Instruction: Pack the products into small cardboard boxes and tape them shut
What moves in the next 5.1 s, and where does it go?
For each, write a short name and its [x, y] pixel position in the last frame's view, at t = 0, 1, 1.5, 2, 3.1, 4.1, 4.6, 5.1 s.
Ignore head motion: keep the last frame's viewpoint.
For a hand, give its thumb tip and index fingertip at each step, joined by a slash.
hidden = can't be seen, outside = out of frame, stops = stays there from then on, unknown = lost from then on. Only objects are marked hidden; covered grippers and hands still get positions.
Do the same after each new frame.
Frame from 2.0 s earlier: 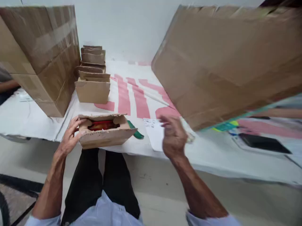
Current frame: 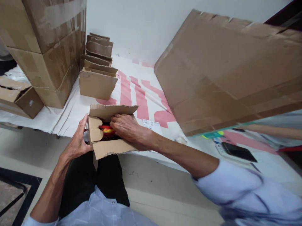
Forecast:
open small cardboard box: [111, 132] [111, 119] stops
red snack packet: [108, 131] hidden hidden [94, 111] [177, 24] [122, 88] [105, 86] [102, 91]
left hand: [100, 147]/[86, 113] [89, 124]/[83, 101] [86, 126]/[85, 108] [81, 106]/[76, 104] [121, 47]/[108, 40] [107, 109]/[108, 95] [98, 100]/[96, 103] [100, 99]/[97, 100]
right hand: [114, 129]/[111, 128] [155, 110]/[159, 109] [143, 113]/[128, 96] [103, 101]/[108, 110] [167, 59]/[151, 56] [128, 95]/[126, 94] unknown

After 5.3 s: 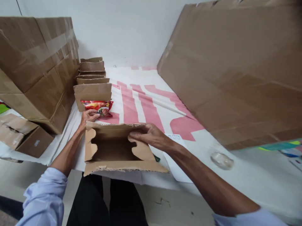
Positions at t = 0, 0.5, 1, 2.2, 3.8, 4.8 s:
open small cardboard box: [119, 149] [119, 150] [111, 149] [94, 103] [96, 94] [96, 94]
red snack packet: [97, 108] [95, 93] [95, 97] hidden hidden hidden
taped small cardboard box: [25, 136] [25, 136] [25, 136] [25, 136] [25, 136] [78, 146]
left hand: [101, 115]/[97, 113] [99, 104]/[98, 98] [58, 153]/[57, 149] [102, 116]/[100, 113] unknown
right hand: [130, 135]/[125, 132] [128, 130]/[128, 134] [128, 130]/[125, 130] [139, 153]/[137, 144] [141, 147]/[136, 139] [142, 148]/[136, 139]

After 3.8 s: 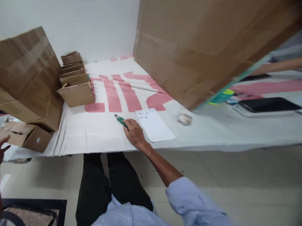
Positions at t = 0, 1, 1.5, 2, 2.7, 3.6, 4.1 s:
taped small cardboard box: [26, 136] [73, 140] [74, 135] [80, 134] [75, 135] stops
small white label sticker: [38, 140] hidden hidden hidden [91, 135] [95, 138] [96, 138]
right hand: [124, 127]/[120, 122] [125, 128]/[120, 122] [124, 122]/[121, 117] [149, 130]/[145, 126] [99, 139]/[94, 134] [99, 139]/[97, 142] [103, 137]/[103, 141]

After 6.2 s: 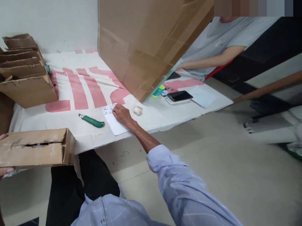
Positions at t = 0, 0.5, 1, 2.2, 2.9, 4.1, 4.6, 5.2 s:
taped small cardboard box: hidden [37, 146] hidden [48, 151] [61, 152] [71, 156] [73, 158] [74, 155]
small white label sticker: hidden hidden hidden [47, 150] [57, 155] [68, 159] [74, 156] [70, 157]
right hand: [114, 111]/[112, 114] [114, 112]/[112, 114] [115, 115]/[112, 114] [31, 170]/[22, 176] [55, 153]/[63, 154] [64, 155]/[72, 155] [71, 149]/[75, 153] [70, 168]/[72, 170]

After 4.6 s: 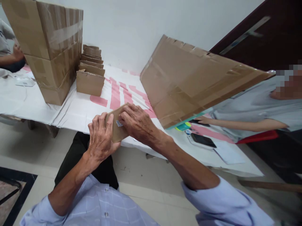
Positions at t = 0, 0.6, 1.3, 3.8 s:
taped small cardboard box: [119, 124] [121, 123] [102, 114] [101, 115]
small white label sticker: [119, 124] [118, 123] [90, 110] [88, 114]
left hand: [114, 137]/[112, 115] [115, 137]/[113, 114] [94, 125]/[89, 102] [95, 131]/[87, 108]
right hand: [121, 118]/[120, 123] [129, 121]/[127, 125] [145, 116]/[144, 118] [126, 119]/[127, 116]

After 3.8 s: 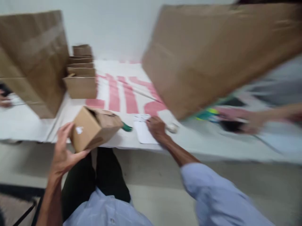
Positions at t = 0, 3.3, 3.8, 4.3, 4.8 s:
taped small cardboard box: [94, 128] hidden [108, 133] [98, 128] [97, 126]
small white label sticker: [79, 130] hidden [113, 129] [160, 117] [156, 114]

